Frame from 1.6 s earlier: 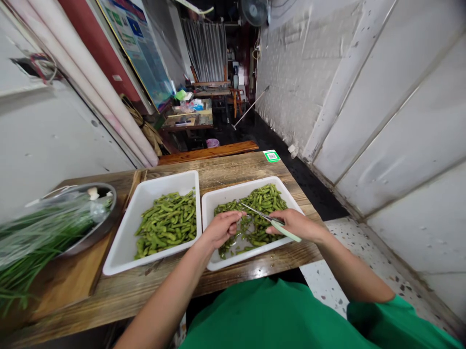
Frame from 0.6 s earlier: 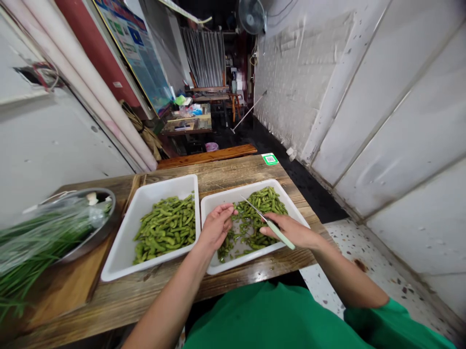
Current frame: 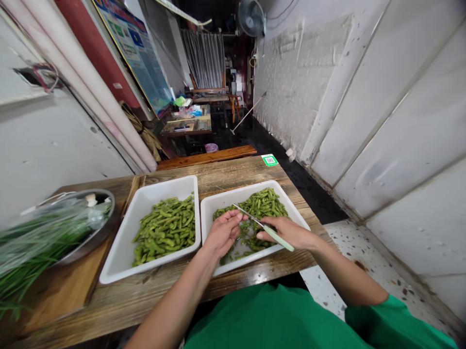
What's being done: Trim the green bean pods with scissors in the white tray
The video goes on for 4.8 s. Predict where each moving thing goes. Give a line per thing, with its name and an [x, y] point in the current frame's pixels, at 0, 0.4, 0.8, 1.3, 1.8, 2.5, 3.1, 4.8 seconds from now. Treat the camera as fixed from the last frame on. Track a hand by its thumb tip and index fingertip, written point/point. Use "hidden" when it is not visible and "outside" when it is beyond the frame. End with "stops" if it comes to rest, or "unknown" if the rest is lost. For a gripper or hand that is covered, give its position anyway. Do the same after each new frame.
green bean pod: [240, 216] [204, 212] hidden hidden hidden hidden hidden hidden
green bean pod: hidden hidden hidden [241, 210] [241, 219] [243, 225] [241, 211] hidden
left hand: [242, 215]/[242, 215] [213, 213]/[211, 209] [231, 214]/[234, 213] [246, 215]/[247, 216] [246, 217]/[246, 219] [246, 224]/[246, 225] [242, 215]/[239, 209] [238, 222]/[236, 221]
right hand: [261, 239]/[260, 233] [269, 237]/[271, 232] [271, 231]/[269, 223] [270, 229]/[270, 222] [263, 239]/[262, 225] [267, 241]/[272, 239] [263, 237]/[261, 222] [269, 230]/[269, 222]

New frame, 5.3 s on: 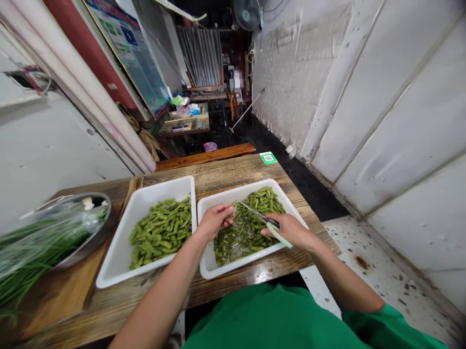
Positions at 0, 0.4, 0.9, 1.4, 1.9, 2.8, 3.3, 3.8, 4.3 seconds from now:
green bean pod: [232, 208] [236, 216] [233, 221] [234, 218] [236, 223] hidden hidden hidden hidden
green bean pod: hidden hidden hidden hidden hidden hidden [234, 216] [235, 219] [238, 230]
left hand: [235, 210]/[235, 208] [239, 219]/[239, 215] [238, 223]/[236, 220] [236, 220]/[235, 217] [242, 224]/[239, 223] [239, 231]/[238, 229] [239, 217]/[238, 215] [240, 220]/[240, 220] [242, 228]/[241, 230]
right hand: [264, 233]/[266, 226] [258, 236]/[259, 224] [260, 240]/[271, 239] [261, 241]/[258, 227] [261, 242]/[260, 230] [266, 233]/[268, 227] [263, 238]/[263, 228] [261, 240]/[260, 225] [265, 246]/[266, 237]

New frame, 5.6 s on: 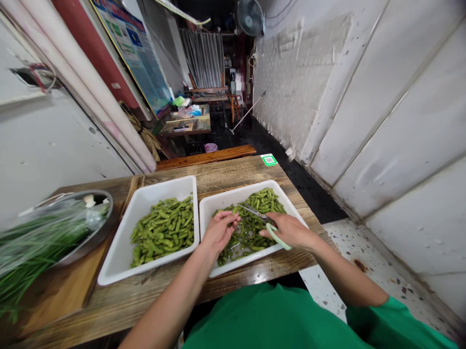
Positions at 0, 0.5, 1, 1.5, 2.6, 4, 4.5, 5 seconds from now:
left hand: [237, 216]/[230, 213] [243, 222]/[236, 219] [233, 222]/[228, 216] [244, 223]/[244, 224] [239, 217]/[237, 217] [241, 215]/[240, 215] [243, 215]/[242, 215] [241, 219]/[239, 219]
right hand: [263, 233]/[267, 221] [260, 238]/[263, 233] [262, 235]/[270, 234] [269, 228]/[270, 224] [270, 229]/[270, 223] [257, 236]/[261, 230] [258, 232]/[263, 233] [263, 233]/[267, 230]

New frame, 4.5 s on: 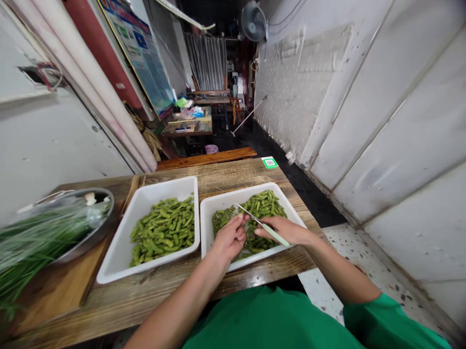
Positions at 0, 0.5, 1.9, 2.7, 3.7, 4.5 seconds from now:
left hand: [244, 216]/[243, 216] [242, 220]/[240, 219] [239, 225]/[240, 221] [223, 217]/[224, 218] unknown
right hand: [259, 233]/[264, 235] [264, 234]/[267, 231] [272, 233]/[271, 227] [269, 228]/[270, 220] [270, 228]/[270, 219] [264, 238]/[263, 228]

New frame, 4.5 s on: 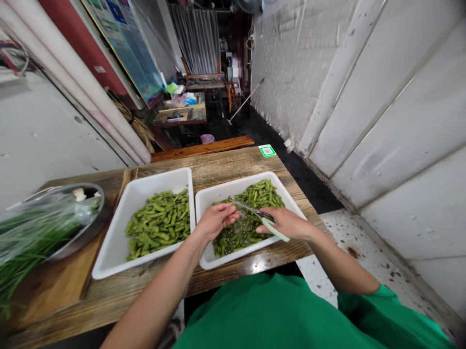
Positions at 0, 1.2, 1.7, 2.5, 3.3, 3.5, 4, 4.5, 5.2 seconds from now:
green bean pod: hidden hidden hidden hidden [233, 209] [234, 210] [234, 217] [238, 218] [233, 211]
left hand: [236, 209]/[236, 207] [239, 211]/[238, 206] [237, 212]/[235, 208] [243, 225]/[239, 221] [232, 208]/[232, 207] [233, 209]/[233, 209] [236, 215]/[234, 214] [237, 215]/[235, 215] [239, 212]/[239, 212]
right hand: [260, 230]/[259, 219] [256, 230]/[258, 219] [261, 229]/[265, 225] [267, 224]/[270, 218] [257, 224]/[260, 221] [258, 226]/[263, 224] [259, 229]/[269, 227] [261, 228]/[269, 225] [259, 230]/[258, 217]

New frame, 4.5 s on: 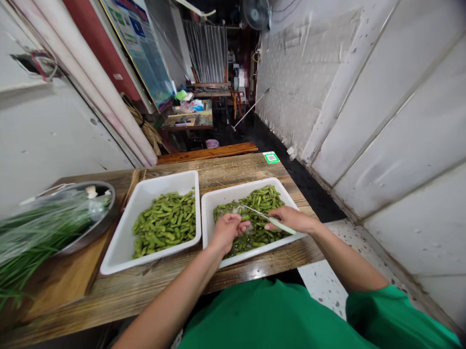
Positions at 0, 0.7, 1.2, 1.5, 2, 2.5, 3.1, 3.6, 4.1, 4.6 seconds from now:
left hand: [242, 218]/[241, 218] [245, 215]/[244, 214] [245, 220]/[241, 222] [235, 205]/[235, 202] [273, 228]/[272, 218] [245, 213]/[245, 207] [245, 212]/[245, 213] [254, 227]/[252, 227] [246, 211]/[245, 206] [245, 214]/[247, 212]
right hand: [267, 231]/[274, 229] [265, 233]/[263, 221] [267, 238]/[271, 234] [275, 223]/[276, 219] [280, 220]/[279, 215] [276, 223]/[276, 217] [268, 222]/[268, 217] [265, 223]/[264, 211] [264, 229]/[262, 213] [264, 231]/[267, 229]

